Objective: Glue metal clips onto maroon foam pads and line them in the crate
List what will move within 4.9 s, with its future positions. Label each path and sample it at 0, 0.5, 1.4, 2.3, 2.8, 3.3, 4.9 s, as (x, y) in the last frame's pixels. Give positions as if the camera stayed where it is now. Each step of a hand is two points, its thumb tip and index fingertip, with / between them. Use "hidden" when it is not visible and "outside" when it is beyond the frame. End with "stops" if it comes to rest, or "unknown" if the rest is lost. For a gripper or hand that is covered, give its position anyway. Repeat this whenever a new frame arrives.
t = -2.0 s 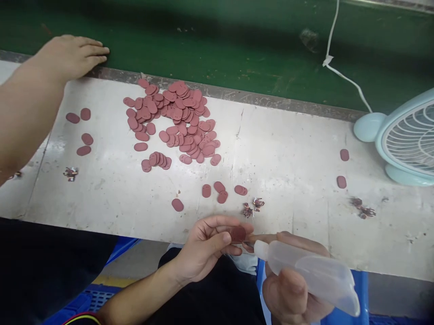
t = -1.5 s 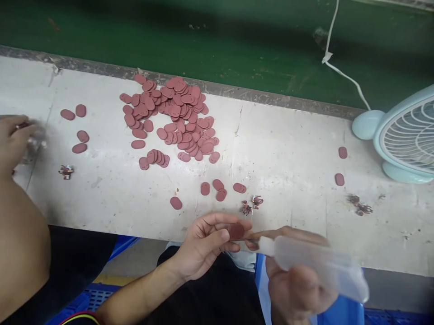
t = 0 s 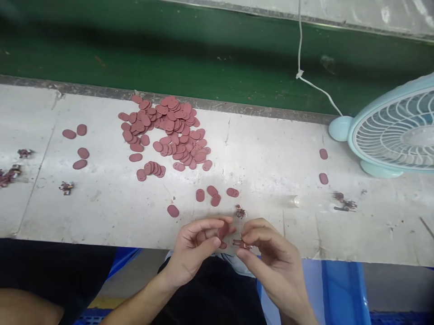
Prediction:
maroon oval foam pad: (223, 231) (224, 236) (230, 238) (338, 276) (311, 273) (313, 272) hidden
metal clip: (242, 245) (239, 236) (238, 236) (358, 286) (320, 282) (321, 279) hidden
maroon oval foam pad: (216, 200) (216, 200) (216, 200) hidden hidden (206, 218) (245, 254)
left hand: (221, 239)/(224, 225) (221, 243)/(222, 229) (225, 245)/(225, 246) (219, 206)/(222, 201) unknown
right hand: (241, 253)/(247, 244) (238, 246)/(236, 237) (235, 244)/(236, 239) (357, 286)/(346, 278) (312, 268)/(313, 266) (317, 265)/(318, 263) unknown

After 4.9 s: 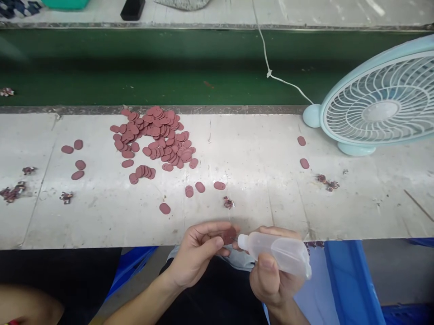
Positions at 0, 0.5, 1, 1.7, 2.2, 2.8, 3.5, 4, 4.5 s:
translucent glue bottle: hidden (288, 258) (300, 248) (282, 197) stops
maroon oval foam pad: (227, 236) (227, 238) (225, 236) (199, 226) (203, 229) (204, 234) (218, 229) (330, 264) (323, 259)
metal clip: (228, 203) (228, 203) (228, 203) (229, 203) (222, 233) (218, 232) (228, 226) (333, 262) (323, 259)
maroon oval foam pad: (219, 185) (219, 185) (219, 185) (219, 185) (219, 185) (219, 185) (219, 185) (218, 188) (216, 202)
left hand: (226, 238)/(230, 225) (224, 238)/(230, 225) (222, 238)/(228, 225) (198, 226)/(205, 216) (205, 234)/(209, 220) (206, 239)/(204, 236) (216, 232)/(217, 233) (224, 190)/(228, 186) unknown

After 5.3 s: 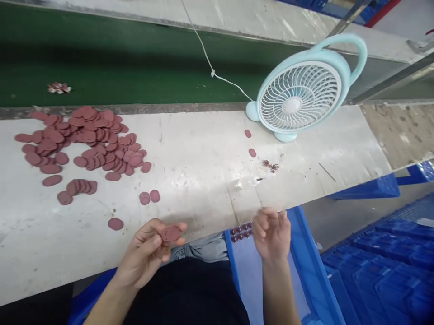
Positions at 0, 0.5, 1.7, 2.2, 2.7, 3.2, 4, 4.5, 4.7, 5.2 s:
translucent glue bottle: (240, 184) (233, 206) hidden (226, 232) hidden hidden (230, 181) stops
maroon oval foam pad: (170, 234) (172, 232) (168, 232) (169, 232) (158, 231) (136, 232) (124, 234) (139, 233) (141, 233) (157, 239)
metal clip: (64, 88) (64, 88) (64, 88) (64, 88) (64, 88) (64, 88) (153, 178) (165, 199) (152, 207) (146, 234)
left hand: (163, 236)/(164, 231) (171, 235)/(175, 221) (168, 234)/(172, 221) (169, 235)/(173, 222) (157, 235)/(162, 222) (131, 234)/(141, 222) (120, 233)/(130, 222) (138, 233)/(146, 222) (142, 237)/(146, 225) (157, 246)/(157, 232)
right hand: (281, 207)/(263, 206) (237, 198)/(218, 198) unknown

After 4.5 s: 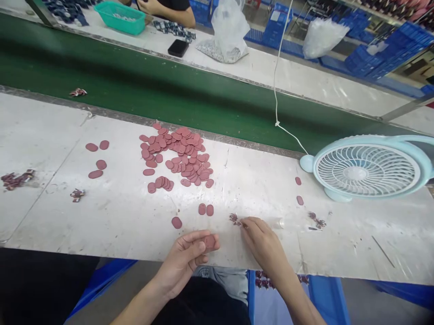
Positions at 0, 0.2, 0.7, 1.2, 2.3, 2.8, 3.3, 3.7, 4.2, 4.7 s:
maroon oval foam pad: (208, 242) (213, 243) (228, 256) (233, 258) (237, 262) (237, 259) stops
metal clip: (241, 223) (249, 231) (246, 250) (248, 254) (252, 259) (250, 257) stops
left hand: (207, 241)/(211, 233) (212, 247)/(213, 237) (227, 262)/(226, 248) (231, 263)/(225, 259) (235, 269)/(234, 269) (233, 266)/(233, 267) (230, 264)/(232, 266) (231, 261)/(231, 264) (231, 265)/(231, 267) (228, 264)/(230, 266)
right hand: (246, 228)/(239, 222) (248, 238)/(243, 230) (232, 262)/(235, 249) (240, 256)/(235, 242) (244, 260)/(238, 253) (242, 260)/(237, 254) (241, 257)/(234, 251) (239, 258)/(235, 252) (241, 261)/(236, 254) (242, 260)/(238, 253)

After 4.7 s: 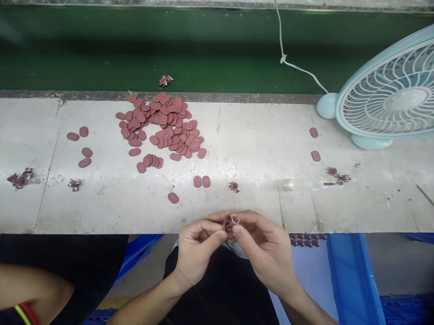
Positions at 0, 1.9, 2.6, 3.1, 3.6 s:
maroon oval foam pad: (197, 181) hidden hidden (186, 217) (189, 215)
metal clip bunch: (165, 80) (165, 80) (220, 79) (238, 78) (241, 159)
right hand: (235, 227)/(230, 220) (355, 247)/(356, 246) (207, 74)/(211, 69) (231, 78)/(236, 72) (243, 165)/(243, 161)

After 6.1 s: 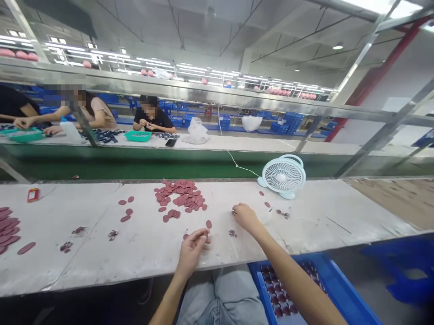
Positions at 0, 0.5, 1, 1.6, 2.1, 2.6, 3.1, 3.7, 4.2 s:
translucent glue bottle: (267, 217) (267, 217) (263, 227) (255, 249) (251, 244) (248, 241) (277, 274) (253, 223) (253, 223)
maroon oval foam pad: (203, 237) (222, 254) (228, 257) (230, 253) (230, 254) (229, 254) (230, 253) (225, 250) (222, 252)
left hand: (206, 235)/(207, 230) (220, 253)/(221, 249) (225, 255)/(228, 251) (228, 256)/(231, 249) (229, 256)/(231, 249) (228, 256)/(231, 250) (228, 255)/(230, 249) (223, 251)/(226, 245) (219, 254)/(222, 247)
right hand: (229, 209)/(230, 205) (274, 216)/(261, 212) unknown

